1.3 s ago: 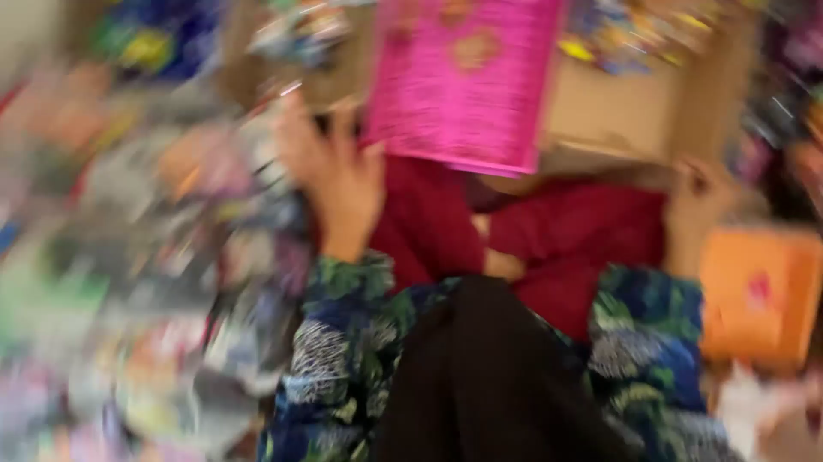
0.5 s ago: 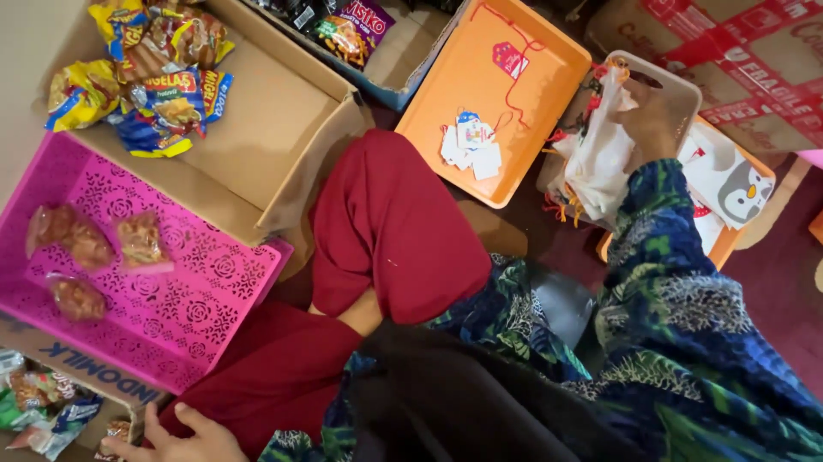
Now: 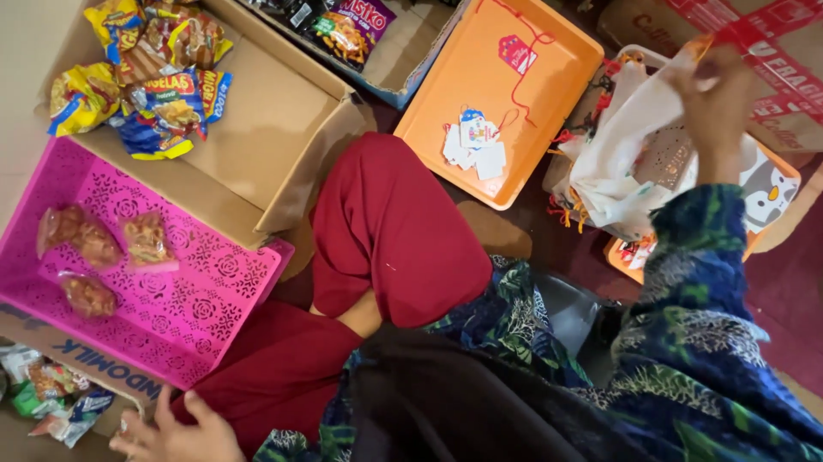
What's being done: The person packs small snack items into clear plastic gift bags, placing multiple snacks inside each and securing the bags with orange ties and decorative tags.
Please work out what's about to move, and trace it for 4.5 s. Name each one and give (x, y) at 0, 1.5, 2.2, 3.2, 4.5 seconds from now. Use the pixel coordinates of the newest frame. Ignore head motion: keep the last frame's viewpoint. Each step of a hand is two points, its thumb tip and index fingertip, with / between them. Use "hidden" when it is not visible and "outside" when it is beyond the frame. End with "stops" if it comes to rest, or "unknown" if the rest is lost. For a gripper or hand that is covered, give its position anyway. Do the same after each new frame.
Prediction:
clear daisy gift bag with orange drawstring: (633, 126) (207, 105) (204, 10) (52, 256) (81, 251)
purple and black snack packet: hidden outside outside (193, 249) (138, 264)
left hand: (193, 397)/(172, 391) (202, 166)/(182, 107) (239, 79)/(220, 6) (160, 269)/(153, 203) (101, 312)/(50, 260)
right hand: (670, 72)/(696, 64) outside outside (207, 220)/(186, 239) (145, 228)/(109, 236)

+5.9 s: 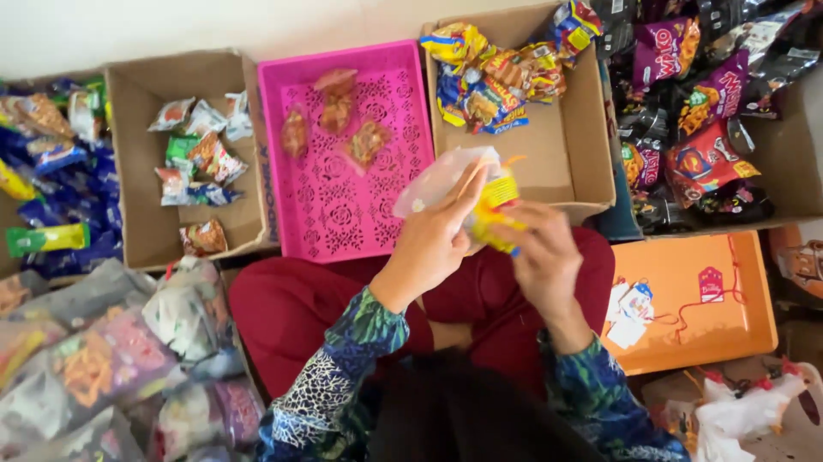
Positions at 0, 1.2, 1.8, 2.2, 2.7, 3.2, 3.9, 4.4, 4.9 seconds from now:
clear daisy gift bag with orange drawstring: (447, 184) (333, 255) (70, 287) (86, 255) (145, 282) (190, 345) (215, 320) (247, 208) (127, 160)
yellow and blue snack packet: (496, 213) (311, 268) (20, 301) (22, 256) (59, 290) (169, 398) (216, 298) (240, 244) hidden
blue and white biscuit packet: hidden hidden (151, 210) (187, 185) (175, 172) (224, 345) (237, 345) (200, 238) (78, 167)
left hand: (456, 236)/(488, 168) (381, 296)/(407, 255) (108, 338)/(26, 312) (118, 300)/(63, 280) (139, 328)/(110, 261) (213, 388)/(168, 316) (236, 365)/(229, 299) (160, 160)/(183, 163) (137, 212)/(124, 202)
right hand: (509, 226)/(492, 227) (361, 285)/(350, 270) (232, 202)/(214, 194) (219, 210)/(210, 201) (250, 186)/(269, 141) (280, 334)/(279, 333) (267, 351)/(251, 343) (270, 203)/(248, 201) (147, 157)/(123, 153)

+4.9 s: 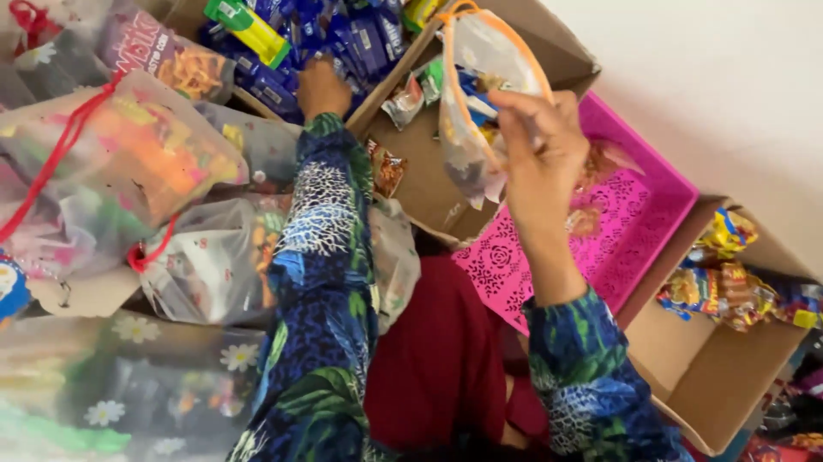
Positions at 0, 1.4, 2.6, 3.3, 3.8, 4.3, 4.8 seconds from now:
clear daisy gift bag with orange drawstring: (486, 103) (458, 129) outside outside outside (597, 456) outside
blue and white biscuit packet: (478, 100) (453, 122) hidden hidden hidden hidden hidden
dark blue wafer packet: hidden (301, 59) outside outside outside (571, 456) hidden
left hand: (336, 82)/(332, 62) (322, 74)/(318, 72) outside outside outside/(583, 451) outside outside
right hand: (504, 112)/(497, 96) (473, 149)/(471, 127) outside outside outside outside outside

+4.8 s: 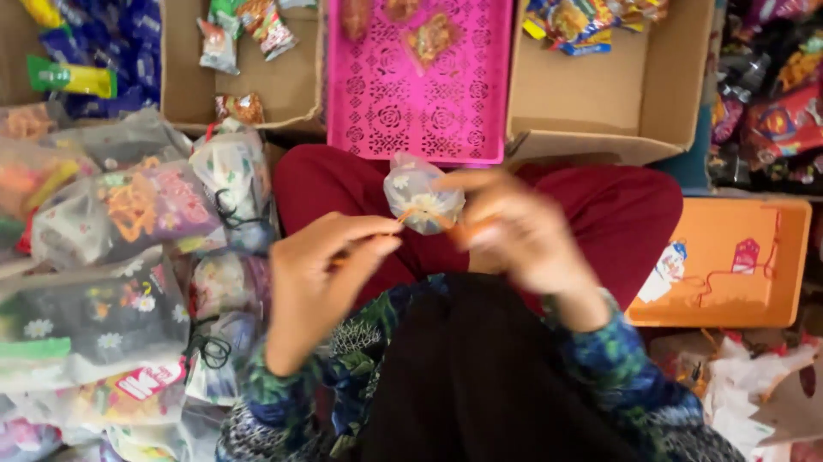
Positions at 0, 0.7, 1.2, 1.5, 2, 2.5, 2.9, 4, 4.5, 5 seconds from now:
clear daisy gift bag with orange drawstring: (422, 195) (609, 311) (632, 326) (659, 281) (660, 285) (658, 284) (610, 238) (487, 265) (454, 291) (441, 286)
yellow and blue snack packet: (481, 234) (609, 311) (628, 309) (655, 278) (670, 282) (662, 275) hidden hidden hidden hidden
white printed gift tag: hidden hidden (748, 283) (748, 283) (756, 270) outside (803, 138) (561, 184) (502, 208) (438, 218)
left hand: (392, 245)/(392, 227) (549, 261)/(564, 255) (632, 244)/(641, 259) (657, 225)/(665, 231) (676, 235)/(676, 238) (690, 240)/(693, 223) (625, 197)/(615, 190) (489, 223)/(472, 231) (444, 242)/(449, 240) (430, 236)/(432, 224)
right hand: (469, 237)/(469, 239) (781, 64)/(768, 60) (773, 247)/(777, 245) (696, 265)/(724, 259) (707, 278)/(737, 276) (789, 230)/(804, 231) (657, 202)/(667, 177) (577, 211)/(563, 198) (489, 226)/(498, 216) (428, 252)/(442, 225)

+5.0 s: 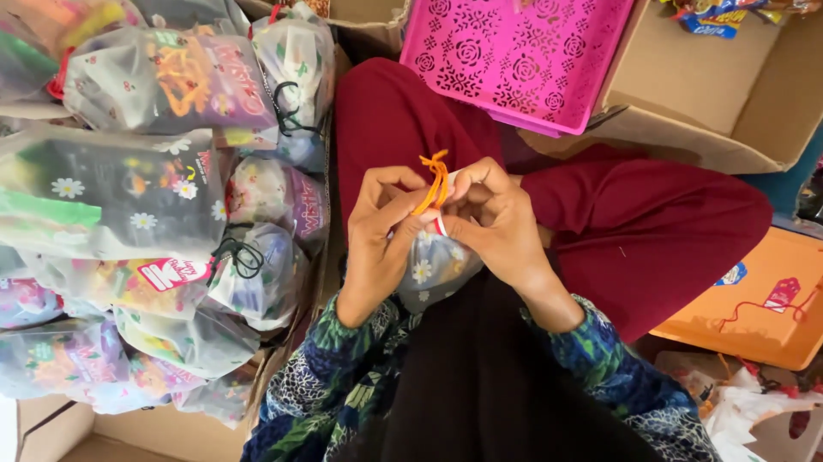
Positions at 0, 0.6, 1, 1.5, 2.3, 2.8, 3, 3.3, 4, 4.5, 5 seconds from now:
clear daisy gift bag with orange drawstring: (435, 266) (434, 273) (428, 259) (424, 253) (428, 267) (426, 267) (431, 263) (438, 265) (432, 264) (418, 256) (373, 249)
white printed gift tag: (444, 205) (438, 191) (418, 162) (445, 171) hidden hidden hidden hidden hidden hidden (426, 281)
left hand: (436, 208)/(442, 193) (433, 229)/(436, 226) (383, 213)/(388, 217) (387, 196)/(400, 174) (443, 155)/(455, 141) (436, 212)/(422, 203) (441, 199)/(438, 196) (443, 202)/(443, 205) (443, 183)/(462, 168) (335, 182)/(368, 204) (165, 238)/(225, 205)
right hand: (431, 222)/(455, 194) (435, 247)/(448, 193) (483, 179)/(489, 159) (476, 195)/(447, 203) (419, 229)/(414, 208) (432, 188)/(425, 183) (450, 193)/(452, 185) (447, 201)/(443, 192) (447, 201)/(436, 206) (454, 193)/(441, 178) (432, 231)/(416, 206)

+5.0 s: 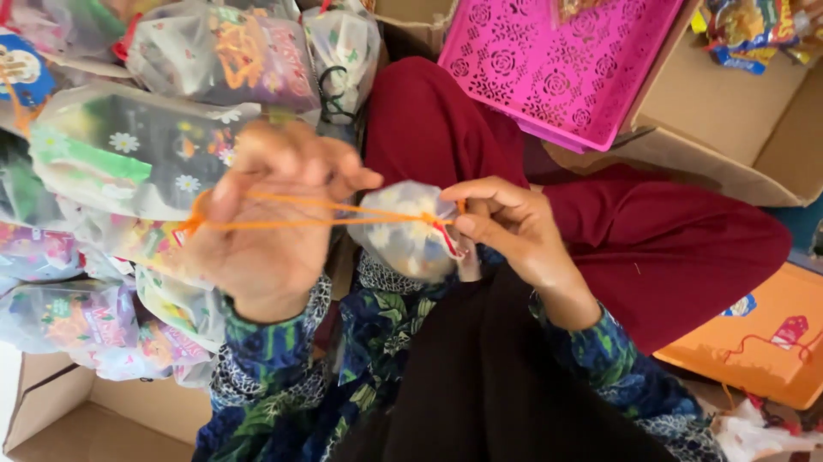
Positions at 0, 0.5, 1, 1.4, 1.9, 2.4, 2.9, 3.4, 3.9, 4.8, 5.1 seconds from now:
clear daisy gift bag with orange drawstring: (409, 231) (397, 251) (372, 287) (18, 298) hidden hidden hidden hidden hidden hidden hidden
white printed gift tag: (468, 261) (439, 262) (389, 237) hidden hidden hidden hidden hidden hidden hidden hidden
left hand: (229, 192)/(287, 168) (419, 195)/(465, 176) (320, 244)/(333, 217) outside outside (474, 106)/(455, 57) (435, 126)/(429, 110) (429, 135)/(424, 116) (439, 142)/(431, 122) (457, 148)/(458, 125) (632, 223)/(663, 194)
right hand: (461, 223)/(448, 198) (450, 203)/(441, 194) (464, 110)/(463, 84) (601, 91)/(600, 74) (686, 136)/(689, 123) outside outside outside outside unknown

